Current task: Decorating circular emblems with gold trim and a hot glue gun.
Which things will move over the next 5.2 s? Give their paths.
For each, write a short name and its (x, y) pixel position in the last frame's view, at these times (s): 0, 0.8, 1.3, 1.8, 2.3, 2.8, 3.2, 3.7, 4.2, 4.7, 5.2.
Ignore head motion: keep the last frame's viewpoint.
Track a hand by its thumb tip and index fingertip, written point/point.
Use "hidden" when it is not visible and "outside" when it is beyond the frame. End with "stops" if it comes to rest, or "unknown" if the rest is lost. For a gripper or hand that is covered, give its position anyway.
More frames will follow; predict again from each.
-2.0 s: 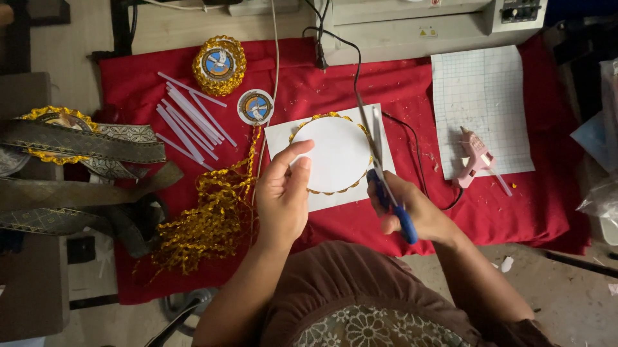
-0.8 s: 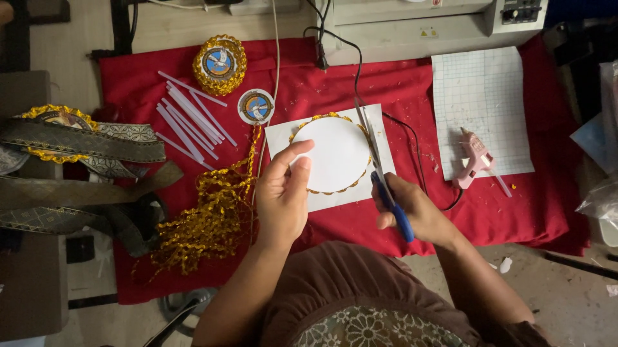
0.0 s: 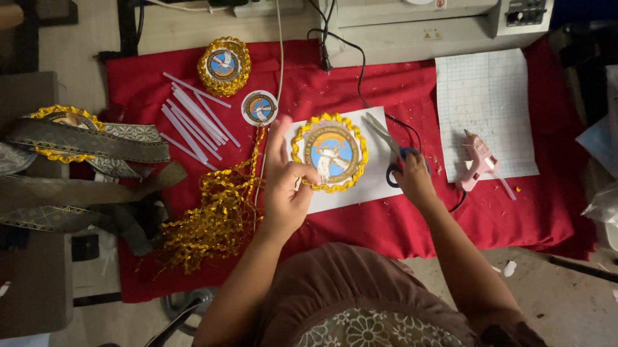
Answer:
gold-trimmed round emblem: (329, 152) (344, 155) (334, 162) (337, 161) (334, 161) (334, 162) (343, 161) (343, 148) (331, 157) (319, 167) (326, 153)
blue-handled scissors: (395, 150) (371, 145) stops
left hand: (315, 172)/(312, 178) (295, 155)/(300, 142) (310, 150)/(303, 145) (308, 151)/(309, 146) (310, 147)/(310, 145) (312, 150)/(312, 149) (300, 144)/(298, 146) (297, 144)/(294, 140) (306, 141)/(298, 125) (307, 142)/(298, 116) (276, 138)/(287, 136)
right hand: (393, 172)/(408, 153) (370, 145)/(372, 161) (356, 155)/(359, 165) (361, 153)/(363, 163) (358, 153)/(361, 169) (359, 155)/(364, 171) (370, 154)/(374, 169) (373, 152)/(367, 162) (355, 171)/(352, 182) (383, 141)/(374, 139) (351, 145)/(348, 156)

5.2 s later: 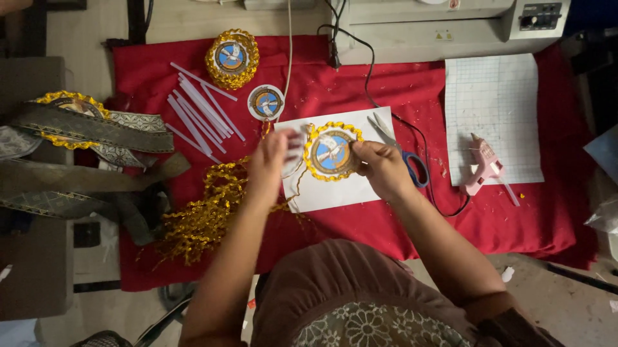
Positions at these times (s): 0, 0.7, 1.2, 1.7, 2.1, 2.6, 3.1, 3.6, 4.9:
gold-trimmed round emblem: (333, 151) (320, 154) (322, 155) (322, 153) (323, 154) (325, 133) (289, 123) (232, 63) (229, 54)
plain round paper emblem: (266, 102) (266, 102) (266, 102) (266, 102) (266, 102) (266, 102) (266, 102) (266, 102) (320, 162)
left hand: (284, 134)/(296, 133) (299, 155)/(298, 144) (302, 152)/(303, 138) (302, 150)/(302, 136) (302, 151)/(302, 135) (300, 147)/(302, 139) (273, 137)/(272, 132) (224, 82)/(219, 78) (311, 167)/(302, 165)
right hand: (359, 145)/(355, 156) (352, 150)/(350, 152) (349, 149)/(347, 154) (363, 148)/(353, 153) (357, 153)/(352, 155) (352, 144)/(351, 144) (363, 148)/(363, 145) (355, 143)/(354, 139) (349, 161)/(349, 151)

